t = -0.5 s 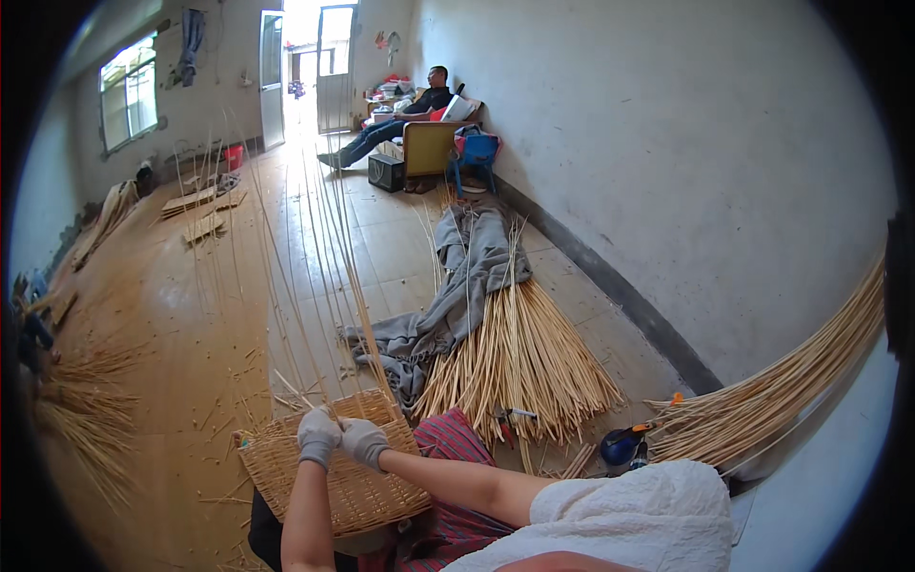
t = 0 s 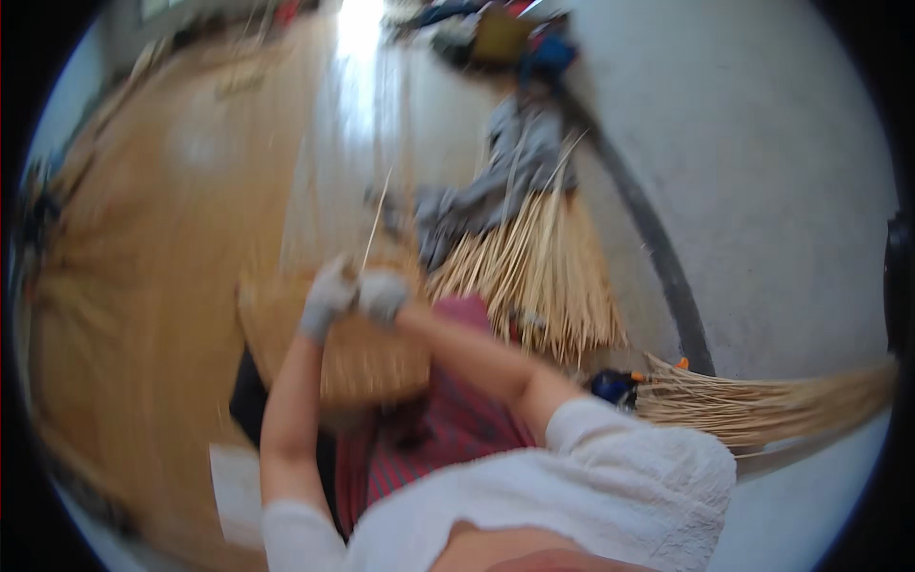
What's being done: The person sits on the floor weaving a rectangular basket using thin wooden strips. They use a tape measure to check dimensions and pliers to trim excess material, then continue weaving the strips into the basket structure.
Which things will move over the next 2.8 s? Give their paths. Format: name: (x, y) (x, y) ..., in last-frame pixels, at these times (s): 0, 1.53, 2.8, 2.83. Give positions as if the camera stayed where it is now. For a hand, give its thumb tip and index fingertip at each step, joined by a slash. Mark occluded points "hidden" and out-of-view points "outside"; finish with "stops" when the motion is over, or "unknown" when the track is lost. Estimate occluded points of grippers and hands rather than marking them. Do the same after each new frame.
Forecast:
thin wooden weaving strip: (375, 229) (419, 255) (338, 291) (338, 286)
left hand: (355, 276)/(346, 258) (337, 317)/(347, 302) (315, 273)/(313, 273) (314, 262)/(311, 261)
right hand: (352, 295)/(355, 286) (415, 247)/(414, 249) (346, 297)/(348, 292) (344, 295)/(347, 291)

